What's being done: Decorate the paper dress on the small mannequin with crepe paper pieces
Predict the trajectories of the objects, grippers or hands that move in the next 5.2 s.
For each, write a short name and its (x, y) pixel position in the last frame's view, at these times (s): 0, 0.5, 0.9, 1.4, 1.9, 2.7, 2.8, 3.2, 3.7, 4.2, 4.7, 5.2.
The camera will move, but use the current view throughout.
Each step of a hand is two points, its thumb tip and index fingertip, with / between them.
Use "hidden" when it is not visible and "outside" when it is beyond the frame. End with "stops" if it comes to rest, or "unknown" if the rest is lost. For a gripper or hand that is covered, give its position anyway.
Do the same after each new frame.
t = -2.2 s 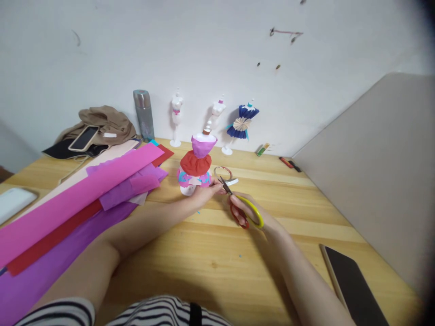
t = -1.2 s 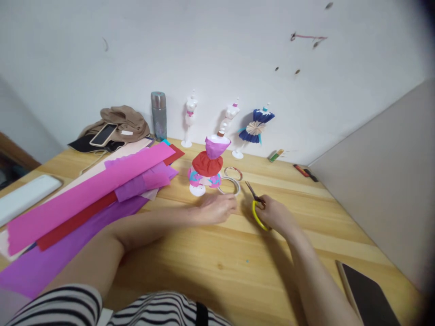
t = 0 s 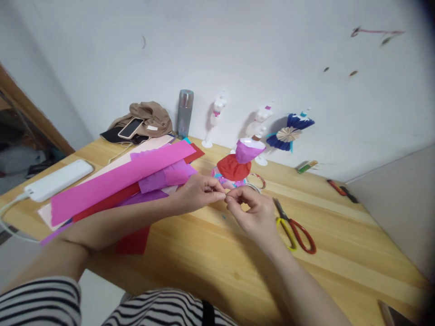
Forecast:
small strip of tape: (226, 194) (223, 194) (222, 193) (221, 182) (220, 177) (219, 181) (219, 181) hidden hidden hidden hidden hidden
left hand: (226, 196)/(223, 200) (221, 197)/(217, 198) (217, 194)/(218, 196) (213, 179)/(211, 183) (215, 172)/(212, 174) (217, 176)/(215, 177) (218, 180)/(215, 181) (217, 183)/(217, 184) (218, 182)/(217, 183) (217, 183)/(217, 185) (217, 184)/(217, 186) (218, 184)/(220, 183)
right hand: (230, 197)/(229, 205) (226, 196)/(226, 206) (225, 195)/(224, 204) (229, 195)/(223, 186) (225, 191)/(217, 190) (222, 193)/(214, 187) (224, 191)/(217, 187) (226, 187)/(223, 182) (223, 183)/(221, 187) (223, 184)/(219, 181) (224, 183)/(219, 186) (225, 183)/(220, 186)

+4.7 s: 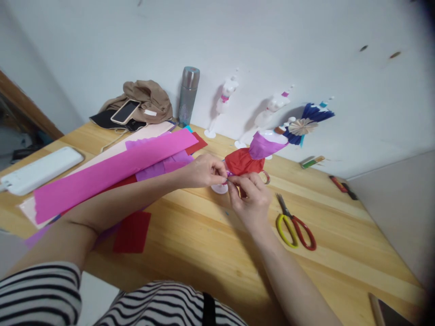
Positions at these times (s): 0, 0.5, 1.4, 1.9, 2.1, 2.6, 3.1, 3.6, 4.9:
right hand: (232, 180)/(226, 183) (233, 180)/(227, 183) (231, 179)/(226, 179) (231, 180)/(224, 180) (231, 181)/(225, 181) (230, 181)/(226, 182) (230, 180)/(226, 176) stops

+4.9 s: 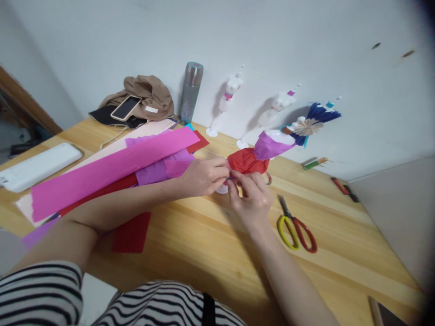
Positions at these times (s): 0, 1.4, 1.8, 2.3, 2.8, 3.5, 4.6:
left hand: (225, 175)/(223, 181) (227, 171)/(224, 175) (222, 170)/(227, 173) (215, 162)/(215, 164) (220, 161)/(223, 170) (230, 170)/(229, 168) (231, 167)/(232, 167)

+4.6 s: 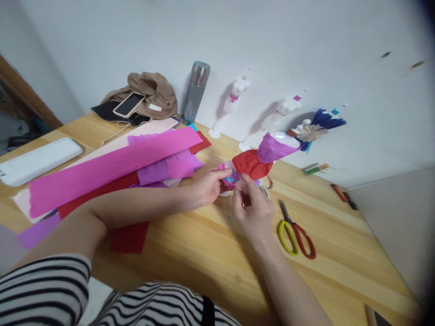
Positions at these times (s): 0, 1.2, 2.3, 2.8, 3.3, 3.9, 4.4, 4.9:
right hand: (238, 189)/(237, 174) (234, 188)/(237, 173) (240, 182)/(238, 174) (241, 183)/(238, 176) (240, 178)/(237, 175) (242, 180)/(239, 178) (238, 182)/(235, 178) (239, 183)/(232, 176)

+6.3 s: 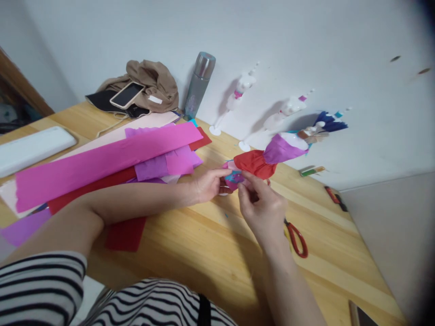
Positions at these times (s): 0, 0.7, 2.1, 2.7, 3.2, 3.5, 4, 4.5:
scissors with red and yellow handles: (292, 234) (292, 234) (292, 234) (292, 234) (292, 234) (292, 234) (292, 234) (285, 225)
small mannequin in purple, red and pink paper dress: (256, 164) (256, 165) (255, 166) (255, 166) (256, 165) (253, 166) (254, 164) (273, 164)
left hand: (235, 169)/(237, 172) (235, 171)/(235, 175) (232, 167)/(236, 176) (237, 175)/(236, 176) (236, 177)/(235, 178) (225, 189)/(229, 184) (229, 189)/(229, 183) (230, 180)/(228, 184)
right hand: (240, 185)/(236, 174) (239, 186)/(237, 174) (269, 187)/(264, 184) (278, 184)/(274, 182) (275, 182)/(275, 175) (266, 158)/(265, 153) (265, 154)/(264, 152) (279, 222)/(283, 226)

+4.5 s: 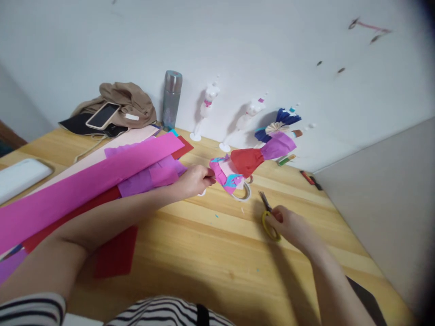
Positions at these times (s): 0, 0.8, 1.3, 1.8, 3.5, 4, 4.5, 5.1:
scissors with red and yellow handles: (270, 216) (290, 215) (283, 233) (276, 232) (269, 230) (252, 229) (247, 226) (240, 232)
small mannequin in purple, red and pink paper dress: (246, 162) (242, 165) (246, 169) (249, 177) (220, 156) stops
right hand: (265, 214)/(270, 217) (286, 222)/(288, 212) (266, 239)/(268, 224) (259, 234)/(263, 224) (284, 231)/(252, 233) (260, 230)/(236, 229) (251, 224)/(235, 228) (240, 226)/(225, 235)

